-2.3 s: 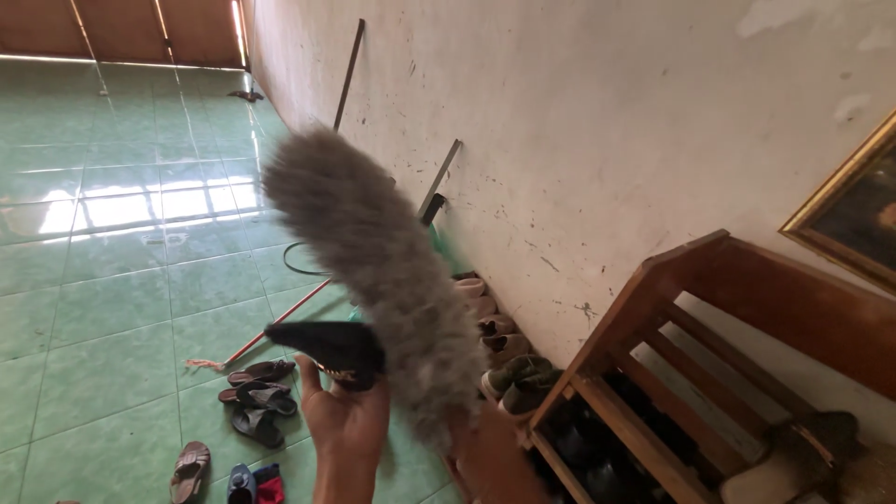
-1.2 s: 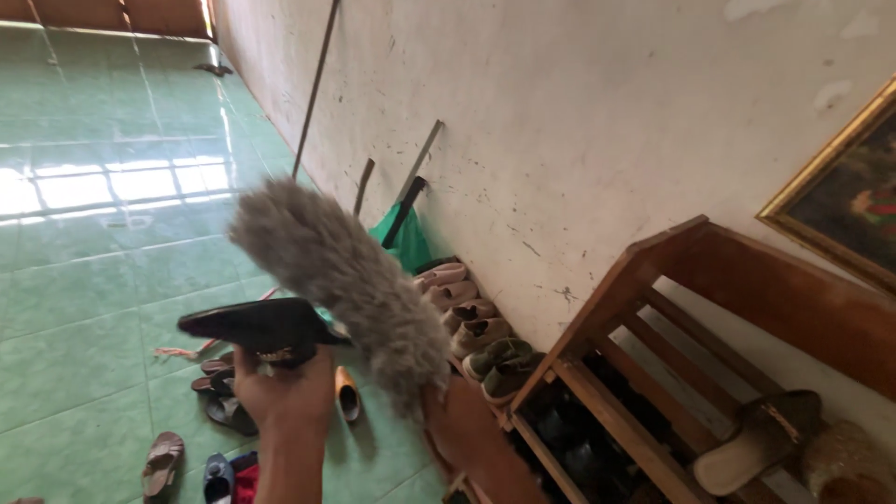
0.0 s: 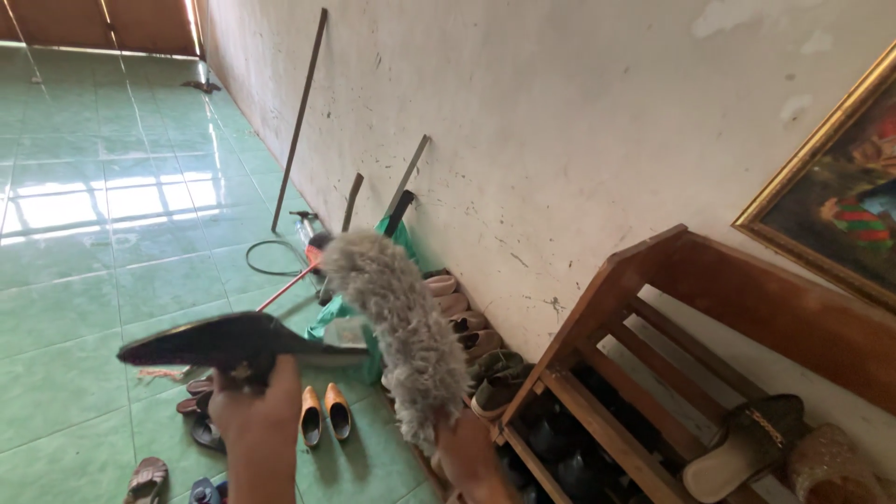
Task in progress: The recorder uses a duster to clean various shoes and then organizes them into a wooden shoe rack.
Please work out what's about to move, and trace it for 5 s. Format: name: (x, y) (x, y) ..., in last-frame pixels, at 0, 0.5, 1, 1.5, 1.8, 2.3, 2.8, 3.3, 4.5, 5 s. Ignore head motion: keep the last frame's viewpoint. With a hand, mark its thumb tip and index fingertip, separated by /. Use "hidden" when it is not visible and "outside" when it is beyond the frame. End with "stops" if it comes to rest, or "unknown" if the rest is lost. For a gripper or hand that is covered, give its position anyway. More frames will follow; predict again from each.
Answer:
gray fluffy duster: (406, 325) (418, 279) (352, 251) (268, 298) (370, 272) (331, 267) (381, 294) (436, 286) (463, 265) (358, 290)
black mule with gold chain: (235, 346) (278, 358) (284, 395) (275, 407) (340, 420) (365, 429) (303, 347) (341, 327) (393, 346) (327, 394)
left hand: (240, 352)/(239, 332) (232, 358)/(251, 335) (240, 329)/(298, 343) (252, 327)/(306, 321) (336, 347)/(355, 371) (384, 419)/(376, 408) (346, 375)/(363, 365) (358, 366)/(351, 363) (329, 317)/(407, 328) (335, 317)/(411, 316)
right hand: (432, 410)/(441, 438) (454, 385)/(457, 409) (434, 400)/(446, 429) (418, 434)/(433, 457) (436, 434)/(454, 458) (454, 369)/(467, 396) (466, 382)/(488, 412) (489, 376)/(492, 406) (485, 375)/(501, 401) (465, 390)/(474, 424)

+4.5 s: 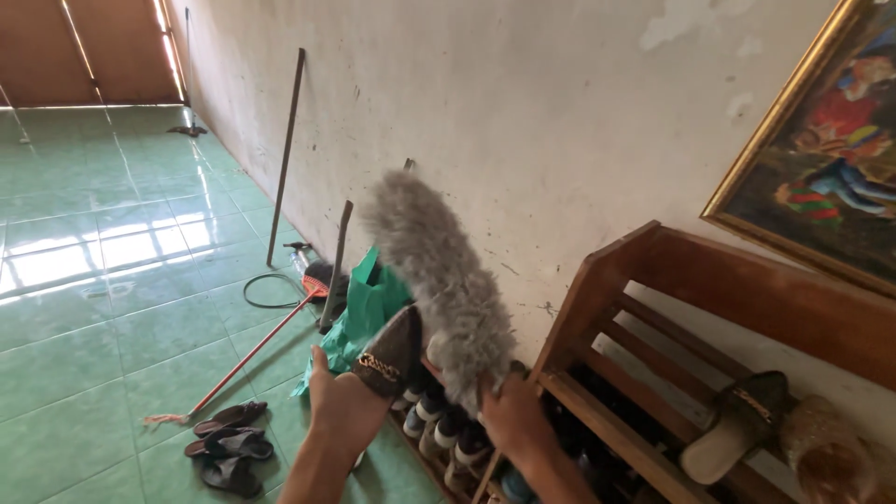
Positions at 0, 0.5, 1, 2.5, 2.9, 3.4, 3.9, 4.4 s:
gray fluffy duster: (445, 280) (348, 314) (382, 288) (399, 266) (434, 295) (464, 252) (420, 221) (326, 254)
black mule with gold chain: (385, 364) (324, 415) (329, 373) (369, 347) (360, 337) (363, 304) (363, 305) (302, 325)
left hand: (322, 343)/(397, 345) (325, 341)/(398, 334) (352, 342)/(388, 346) (386, 362)/(395, 338) (388, 378)/(398, 360) (387, 293)/(383, 291) (302, 303)/(375, 285) (261, 350)/(328, 312)
right hand: (476, 383)/(494, 407) (458, 400)/(469, 432) (444, 373)/(457, 395) (457, 367)/(469, 383) (474, 370)/(485, 397) (473, 358)/(465, 393) (443, 341)/(427, 364) (409, 393)/(410, 422)

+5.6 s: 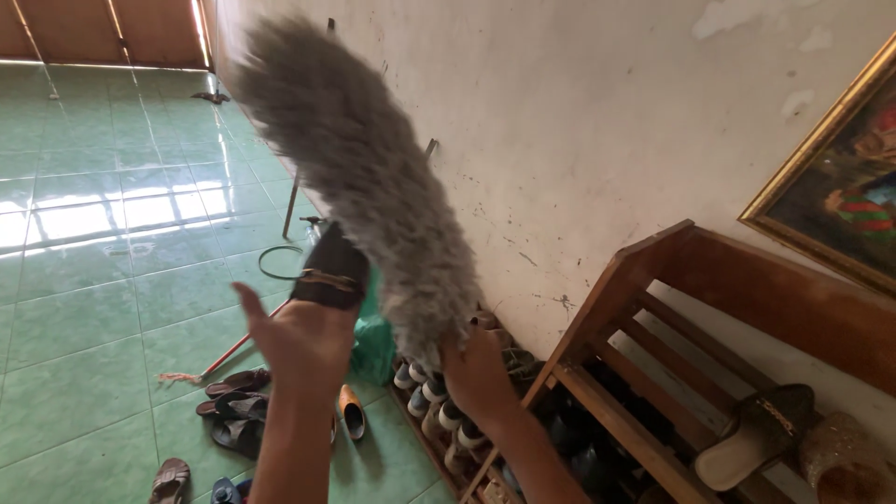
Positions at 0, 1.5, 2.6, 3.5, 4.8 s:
gray fluffy duster: (378, 182) (360, 254) (458, 272) (795, 339) (811, 344)
black mule with gold chain: (332, 280) (322, 333) (336, 336) (627, 373) (609, 340)
black mule with gold chain: (756, 437) (756, 437) (756, 437) (756, 437) (763, 417)
left hand: (228, 294)/(328, 253) (376, 329)/(385, 322) (344, 323)/(355, 303) (593, 307)/(671, 345) (726, 394)/(690, 425)
right hand: (429, 340)/(436, 374) (453, 363)/(453, 366) (481, 354)/(495, 391) (812, 494)/outside (885, 470)/(873, 459)

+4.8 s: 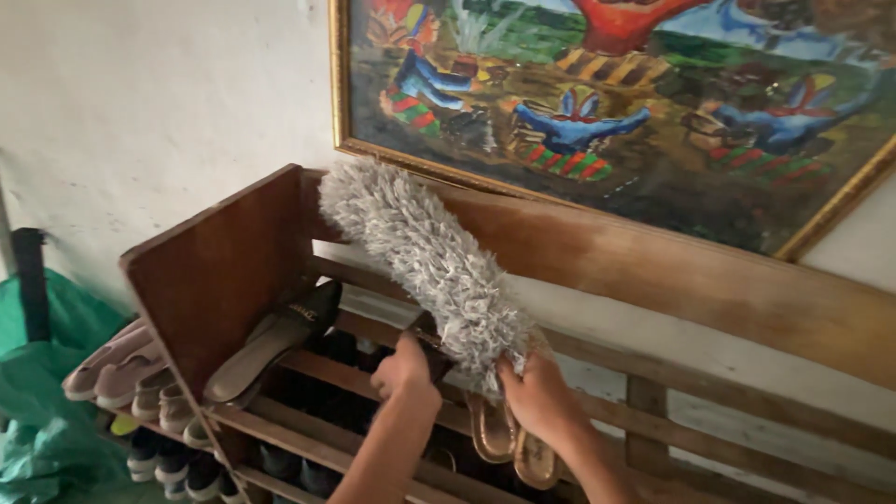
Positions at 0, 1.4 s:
gray fluffy duster: (427, 263) (400, 272)
black mule with gold chain: (424, 350) (345, 338)
left hand: (408, 334)/(394, 378) (344, 307)/(354, 315)
right hand: (500, 358)/(498, 347) (474, 391)/(504, 382)

